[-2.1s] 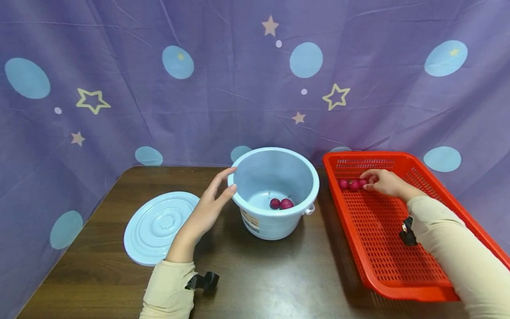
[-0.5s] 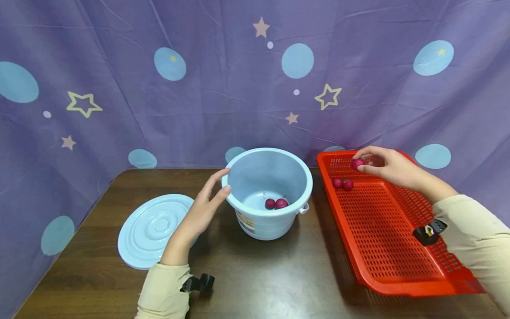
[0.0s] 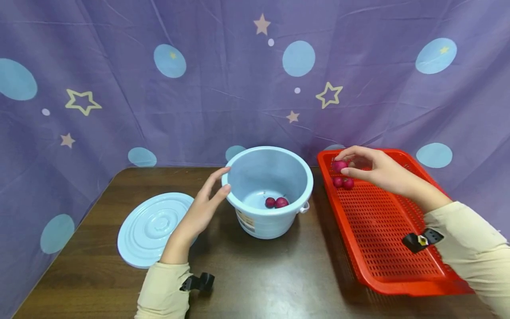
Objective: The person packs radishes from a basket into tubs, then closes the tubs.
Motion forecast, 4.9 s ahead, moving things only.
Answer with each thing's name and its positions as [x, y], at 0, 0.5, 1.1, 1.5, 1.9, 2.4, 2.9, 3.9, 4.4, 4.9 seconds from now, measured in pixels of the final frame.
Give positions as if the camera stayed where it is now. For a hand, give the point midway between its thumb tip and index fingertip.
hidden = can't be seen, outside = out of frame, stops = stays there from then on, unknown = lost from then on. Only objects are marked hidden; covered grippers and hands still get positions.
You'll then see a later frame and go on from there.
red radish: [339, 166] [322, 167] [299, 180] [290, 190] [291, 189] [283, 192] [276, 194] stops
right hand: [332, 166] [316, 168] [293, 183] [284, 192] [284, 192] [298, 177] [324, 162] [348, 177] [342, 183] [343, 184]

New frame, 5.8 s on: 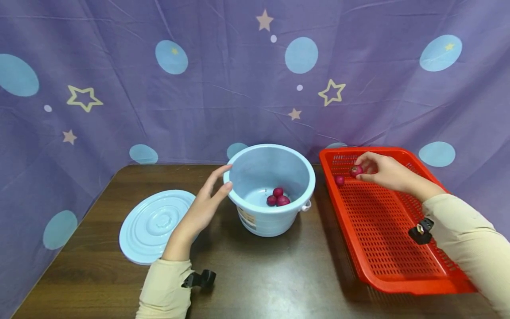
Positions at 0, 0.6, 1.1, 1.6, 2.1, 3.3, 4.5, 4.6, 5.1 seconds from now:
red radish: [357, 171] [350, 166] [330, 170] [305, 180] [293, 186] hidden hidden hidden hidden
right hand: [351, 172] [343, 168] [324, 172] [300, 181] [287, 189] [321, 166] [335, 176] [336, 177] [336, 181]

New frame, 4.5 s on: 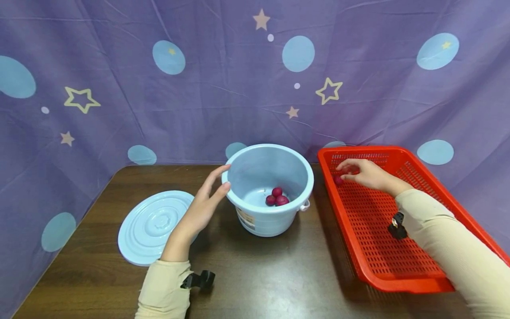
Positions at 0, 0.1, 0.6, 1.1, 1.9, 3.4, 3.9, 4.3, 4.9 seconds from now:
red radish: [338, 180] [338, 180] [339, 182] [338, 177] [341, 174] [327, 173] [308, 179] [297, 183] hidden
right hand: [334, 174] [335, 175] [334, 179] [331, 176] [334, 173] [320, 172] [301, 180] [292, 184] [295, 181]

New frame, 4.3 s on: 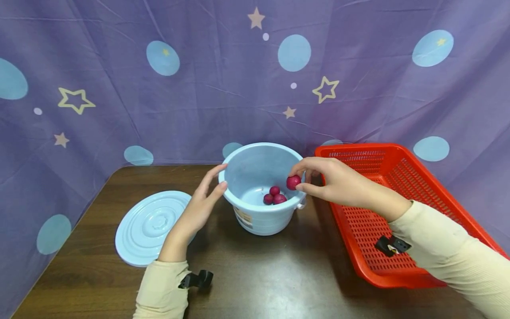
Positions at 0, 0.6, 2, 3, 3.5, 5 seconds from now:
right hand: [289, 184] [292, 180] [326, 175] [324, 184] [324, 183] [336, 168]

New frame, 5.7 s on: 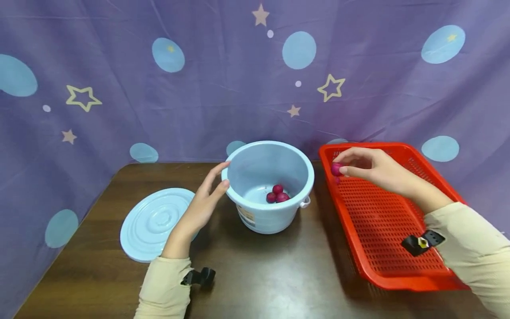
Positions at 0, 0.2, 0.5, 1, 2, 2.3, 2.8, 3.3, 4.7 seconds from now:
red radish: [337, 168] [333, 168] [321, 168] [306, 167] [280, 167] [281, 166] [249, 193] stops
right hand: [329, 168] [325, 168] [314, 166] [300, 166] [274, 169] [276, 166] [298, 153] [324, 154] [328, 180]

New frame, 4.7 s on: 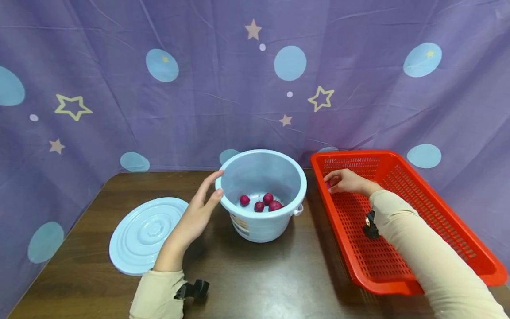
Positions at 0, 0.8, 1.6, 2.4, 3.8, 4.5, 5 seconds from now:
red radish: [328, 184] [330, 183] [329, 170] [319, 166] [277, 183] hidden hidden
right hand: [320, 187] [323, 184] [322, 171] [311, 165] [270, 185] [270, 185] [241, 210]

